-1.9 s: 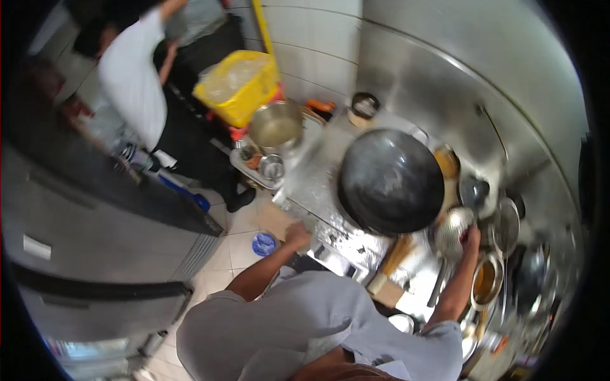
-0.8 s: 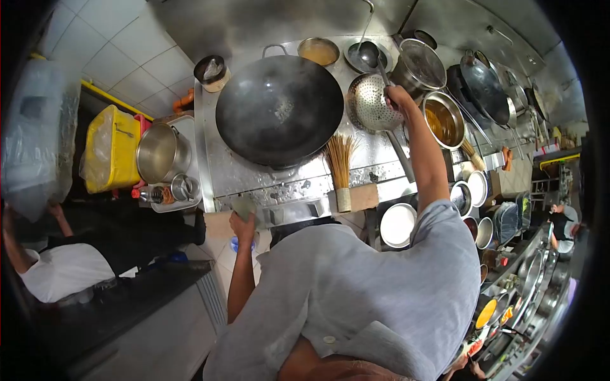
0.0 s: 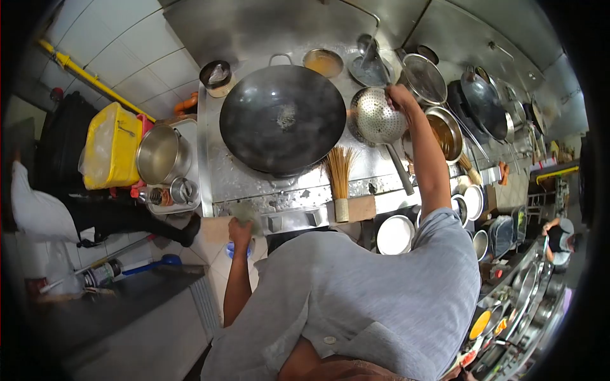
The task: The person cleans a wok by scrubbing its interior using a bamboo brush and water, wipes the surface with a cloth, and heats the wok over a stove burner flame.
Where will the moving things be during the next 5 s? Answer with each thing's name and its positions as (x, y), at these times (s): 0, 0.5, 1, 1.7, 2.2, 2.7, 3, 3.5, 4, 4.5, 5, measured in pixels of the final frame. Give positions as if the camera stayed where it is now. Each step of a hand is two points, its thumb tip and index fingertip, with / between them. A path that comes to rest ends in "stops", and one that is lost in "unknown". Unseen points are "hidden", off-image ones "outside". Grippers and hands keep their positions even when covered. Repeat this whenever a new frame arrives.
black wok: (283, 118) (283, 118) (283, 118) (283, 118) (283, 118) (283, 118) (283, 118) (283, 118) (282, 116) (267, 126) (272, 125)
long metal ladle: (379, 65) (382, 82) (345, 50) (288, 47) (371, 97) (374, 157) stops
bamboo wok brush: (339, 183) (339, 183) (339, 183) (339, 183) (339, 183) (339, 183) (339, 183) (339, 183) (343, 191) (356, 187) (285, 150)
green cloth: (244, 212) (242, 213) (243, 213) (242, 212) (242, 211) (243, 211) (242, 211) (245, 214) (278, 179) (247, 191) (238, 195)
left hand: (250, 221)/(237, 219) (251, 221)/(238, 218) (254, 218)/(240, 218) (254, 218)/(238, 218) (252, 216)/(236, 216) (252, 216)/(237, 217) (250, 215)/(235, 216) (249, 214)/(237, 213) (261, 169)/(277, 169) (251, 184)/(248, 178) (246, 195)/(233, 187)
right hand: (385, 91)/(388, 96) (394, 85)/(398, 88) (362, 57)/(357, 56) (312, 78)/(316, 78) (365, 173)/(369, 170) (356, 220)/(365, 215) (353, 214)/(363, 208) (335, 213)/(350, 199) (337, 228)/(350, 215) (347, 225)/(362, 208) (298, 183)/(302, 163)

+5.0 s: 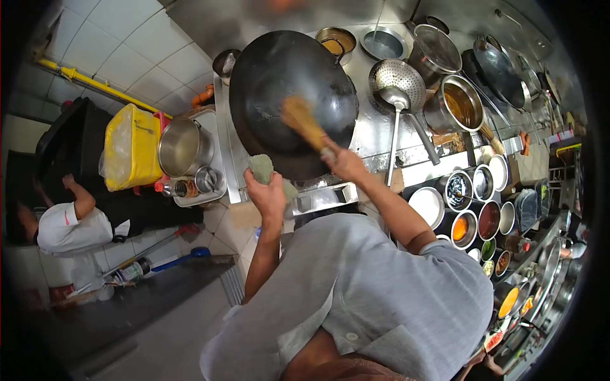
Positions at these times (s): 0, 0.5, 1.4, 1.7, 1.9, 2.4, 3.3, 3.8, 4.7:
black wok: (293, 103) (291, 104) (300, 93) (299, 93) (294, 96) (296, 96) (301, 90) (303, 90) (306, 93)
bamboo wok brush: (308, 128) (294, 141) (367, 157) stops
green cloth: (265, 172) (261, 166) (307, 157) (308, 157) (306, 159) (275, 197) stops
left hand: (274, 173)/(259, 166) (269, 166)/(255, 160) (297, 143)/(290, 143) (298, 143)/(290, 144) (298, 143)/(299, 143) (279, 204)/(267, 197) (328, 144)/(321, 148) (334, 144)/(326, 150) (319, 149)/(312, 153)
right hand: (325, 158)/(327, 138) (320, 174)/(315, 148) (364, 189)/(375, 167) (359, 190)/(367, 170) (344, 203)/(348, 192) (345, 233)/(350, 226) (358, 236)/(356, 229) (361, 242)/(361, 234) (368, 232)/(369, 234)

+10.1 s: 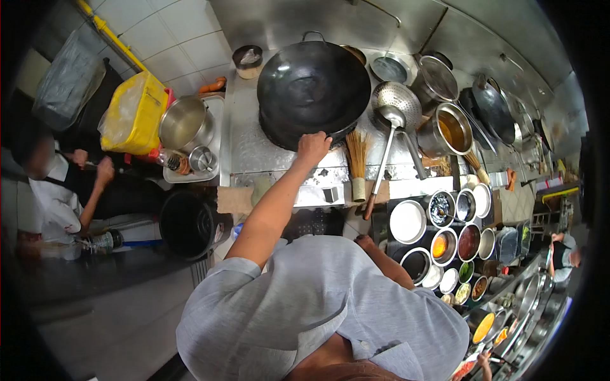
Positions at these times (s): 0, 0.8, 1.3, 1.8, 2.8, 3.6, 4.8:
black wok: (314, 89) (312, 89) (312, 89) (312, 89) (305, 93) (301, 96) (306, 95)

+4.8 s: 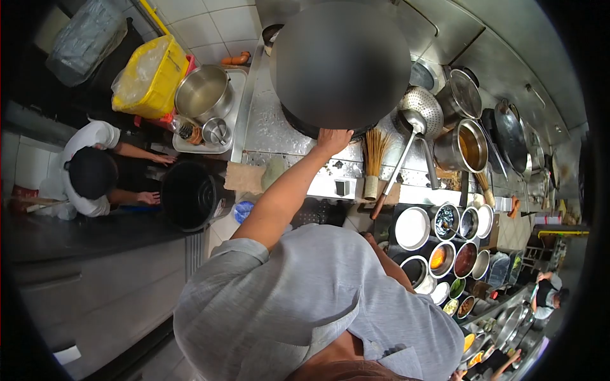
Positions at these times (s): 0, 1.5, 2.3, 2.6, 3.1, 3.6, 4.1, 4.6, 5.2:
black wok: (337, 84) (352, 85) (341, 81) stops

